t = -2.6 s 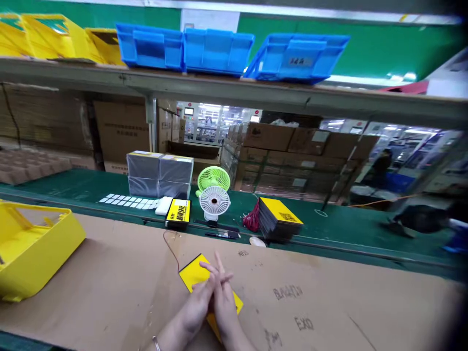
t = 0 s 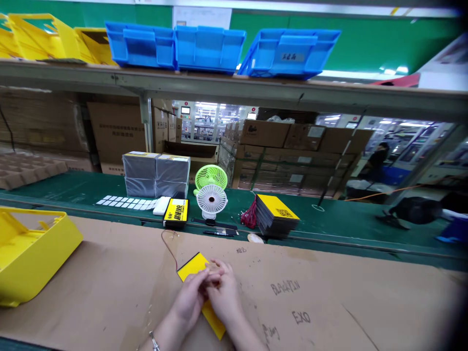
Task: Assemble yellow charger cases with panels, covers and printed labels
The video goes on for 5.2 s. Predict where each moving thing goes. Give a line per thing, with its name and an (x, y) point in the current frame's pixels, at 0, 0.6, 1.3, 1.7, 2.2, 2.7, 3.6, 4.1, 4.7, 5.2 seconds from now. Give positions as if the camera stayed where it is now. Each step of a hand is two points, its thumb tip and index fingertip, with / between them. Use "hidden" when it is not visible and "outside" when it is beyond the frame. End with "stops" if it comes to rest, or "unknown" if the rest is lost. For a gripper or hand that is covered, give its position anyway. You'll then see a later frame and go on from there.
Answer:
yellow QR-code panel with wire: (207, 291) (208, 292) (201, 321) (197, 329) (237, 298) (272, 273) (197, 241) (206, 252) (202, 263) (198, 269)
yellow plastic charger case: (29, 253) (29, 253) (29, 253) (29, 253) (2, 252) (61, 271) outside outside outside outside
left hand: (208, 268)/(221, 272) (199, 281)/(196, 261) (178, 290)/(181, 278) (162, 299)/(166, 288) (49, 246)/(34, 239) (138, 270)/(141, 248) (175, 238)/(179, 234) (177, 249)/(184, 241) (184, 257)/(193, 252) (204, 301)/(199, 309)
right hand: (207, 274)/(205, 268) (211, 319)/(223, 277) outside/(219, 307) (233, 341)/(219, 322) unknown

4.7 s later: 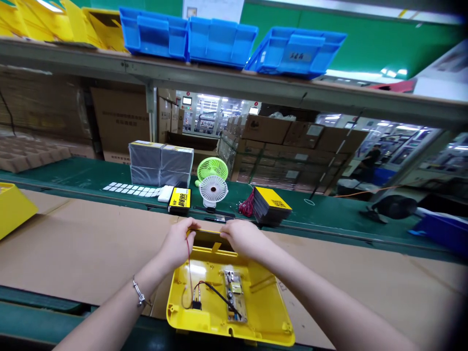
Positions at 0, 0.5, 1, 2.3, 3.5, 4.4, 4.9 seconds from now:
yellow QR-code panel with wire: (211, 237) (208, 240) (216, 241) (225, 244) (235, 240) stops
yellow plastic charger case: (227, 288) (232, 287) (227, 290) (225, 260) (227, 259) (225, 262) (234, 267)
printed yellow and black label: (180, 197) (180, 197) (180, 197) hidden hidden (176, 191) (194, 279)
left hand: (194, 233)/(202, 229) (216, 260)/(210, 267) (193, 227)/(195, 226) (189, 270)/(203, 244) (202, 214)/(199, 220) (169, 197)/(169, 194) (198, 223)/(193, 204)
right hand: (222, 235)/(221, 237) (210, 231)/(213, 235) (210, 260)/(193, 256) (256, 273)/(253, 264) (248, 222)/(240, 227) (244, 232)/(240, 228) (249, 228)/(250, 224)

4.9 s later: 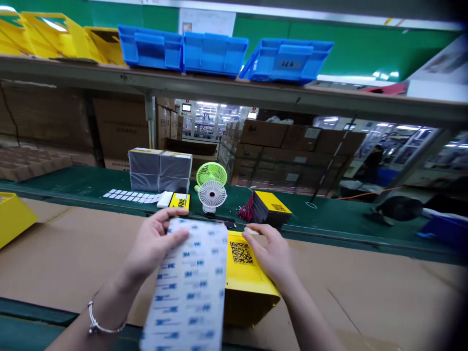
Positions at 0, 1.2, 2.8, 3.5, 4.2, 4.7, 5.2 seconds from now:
yellow plastic charger case: (230, 275) (221, 272) stops
printed yellow and black label: (188, 288) (229, 308) (230, 289) (172, 232) (182, 232) (223, 275) (226, 244)
white 3M backing paper: (188, 288) (228, 309) (235, 295) hidden hidden hidden hidden
left hand: (191, 230)/(187, 211) (221, 285)/(253, 293) (217, 270)/(250, 284) (142, 202)/(180, 193) (155, 200)/(193, 193) (191, 230)/(213, 225) (211, 275)/(219, 232)
right hand: (245, 234)/(246, 229) (246, 260)/(247, 254) (257, 279)/(255, 284) unknown

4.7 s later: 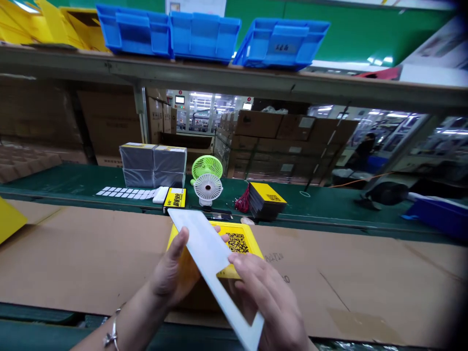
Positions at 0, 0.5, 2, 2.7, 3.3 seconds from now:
printed yellow and black label: (216, 268) (220, 236) (221, 243) (216, 244) (213, 244)
left hand: (183, 224)/(207, 218) (207, 268)/(213, 224) (215, 276)/(216, 231) (186, 258)/(189, 222) (209, 262)/(207, 224)
right hand: (245, 289)/(238, 267) (255, 255)/(256, 228) (260, 268)/(255, 255) (254, 256)/(247, 222) (224, 255)/(223, 224)

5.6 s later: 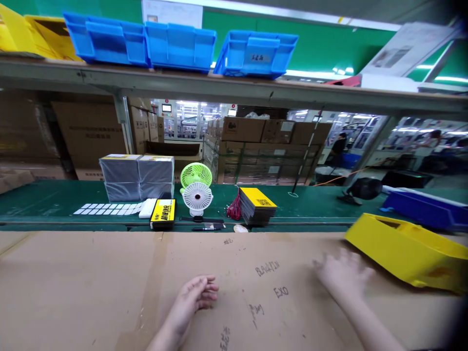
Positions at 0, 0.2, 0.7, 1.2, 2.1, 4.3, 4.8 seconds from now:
yellow QR-code panel with wire: (257, 198) (257, 198) (254, 195) (248, 192) (234, 186) (186, 309) (191, 320)
left hand: (207, 275)/(214, 278) (205, 274)/(211, 276) (201, 269)/(207, 272) (205, 271)/(210, 273) (205, 274)/(210, 273) (170, 262)/(200, 264) (174, 264)/(202, 269)
right hand: (320, 256)/(323, 255) (242, 248)/(243, 239) (249, 207)/(254, 203) unknown

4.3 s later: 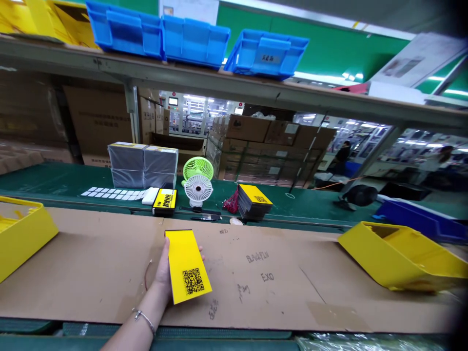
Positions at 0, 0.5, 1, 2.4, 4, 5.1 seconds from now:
yellow QR-code panel with wire: (187, 265) (189, 269) (193, 270) (206, 267) (233, 248) (203, 218)
yellow plastic charger case: (20, 234) (20, 234) (20, 234) (20, 234) (13, 249) (201, 274)
left hand: (172, 239)/(198, 244) (175, 241)/(199, 249) (180, 243)/(201, 249) (201, 261)/(201, 252) (107, 236)/(95, 227) (176, 216)/(180, 211)

